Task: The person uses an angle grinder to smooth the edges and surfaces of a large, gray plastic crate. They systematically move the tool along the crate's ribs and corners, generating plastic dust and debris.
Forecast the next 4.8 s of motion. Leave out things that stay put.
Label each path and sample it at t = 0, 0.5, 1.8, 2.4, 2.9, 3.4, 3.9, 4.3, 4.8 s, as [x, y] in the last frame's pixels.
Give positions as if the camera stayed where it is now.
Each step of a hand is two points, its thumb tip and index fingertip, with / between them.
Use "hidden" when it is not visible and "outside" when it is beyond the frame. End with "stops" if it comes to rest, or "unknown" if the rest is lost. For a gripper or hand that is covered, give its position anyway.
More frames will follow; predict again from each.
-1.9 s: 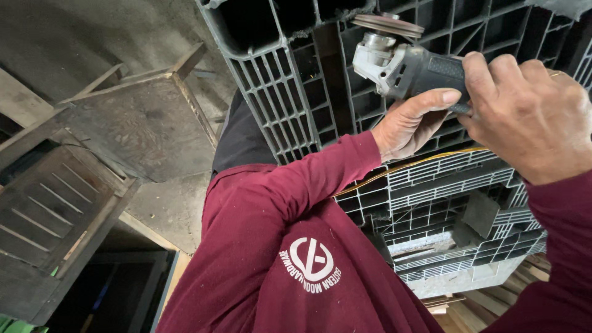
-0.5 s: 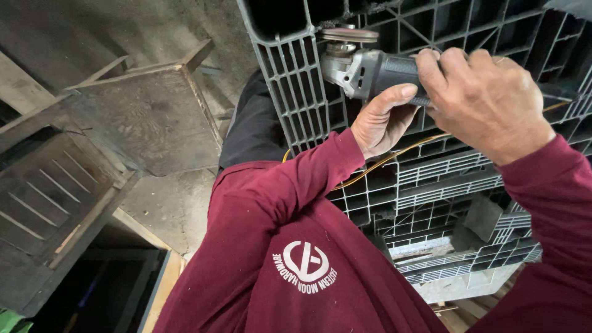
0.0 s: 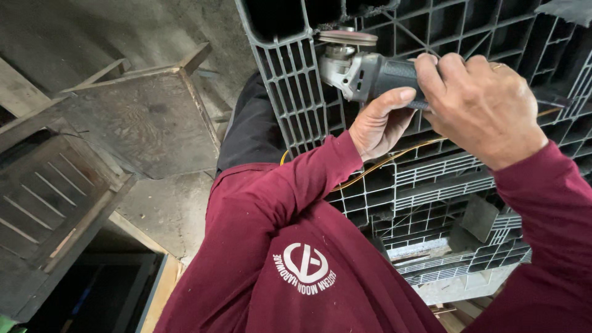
gray and orange angle grinder: [399, 79] [405, 78] [413, 65] [416, 57] [417, 77] [406, 76] [405, 70] [407, 65] [416, 57]
left hand: [408, 95]/[414, 76] [413, 92]/[419, 82] [418, 85]/[427, 77] [425, 79]/[430, 70] [434, 96]/[440, 78] [418, 93]/[423, 75] [416, 87]/[422, 74] [421, 82]/[425, 71] [427, 78]/[429, 69]
right hand: [437, 95]/[433, 58] [435, 97]/[441, 59] [439, 81]/[451, 45] [449, 78]/[460, 44] [451, 100]/[460, 54] [447, 92]/[449, 53] [450, 79]/[449, 47] [450, 70]/[449, 39] [454, 72]/[458, 32]

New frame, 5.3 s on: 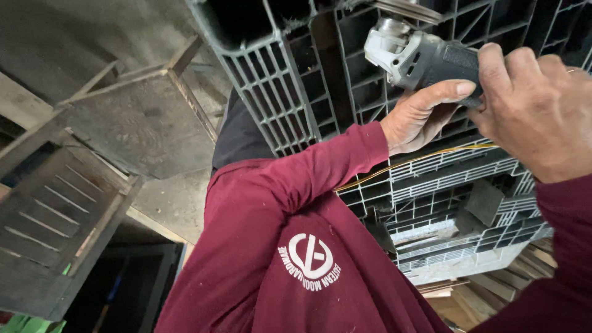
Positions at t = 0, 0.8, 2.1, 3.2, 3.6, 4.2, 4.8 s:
gray and orange angle grinder: [450, 67] [424, 70] [456, 66] [417, 84] [431, 92] [420, 188] [400, 211]
left hand: [461, 91]/[461, 80] [434, 90]/[441, 80] [470, 87]/[473, 73] [433, 103]/[433, 89] [452, 120]/[449, 107] [416, 226]/[422, 199] [389, 241]/[400, 218]
right hand: [480, 95]/[493, 57] [475, 76]/[474, 45] [495, 89]/[507, 44] [447, 111]/[454, 73] [428, 129]/[465, 86] [378, 207]/[416, 196] [362, 239]/[361, 207]

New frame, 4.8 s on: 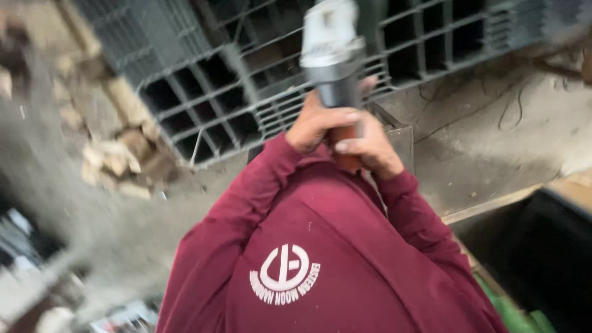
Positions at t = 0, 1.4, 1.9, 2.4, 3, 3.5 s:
gray and orange angle grinder: [337, 83] [325, 71] [353, 75] [358, 79] [361, 83] [362, 85]
left hand: [352, 116]/[357, 76] [330, 62]/[341, 72] [351, 60]/[367, 74] [355, 65]/[371, 78] [359, 69]/[372, 79] [361, 74]/[372, 83]
right hand: [342, 144]/[330, 121] [310, 112]/[309, 101] [342, 109]/[341, 108] [354, 112]/[349, 112] [361, 118]/[357, 119] [362, 122]/[358, 122]

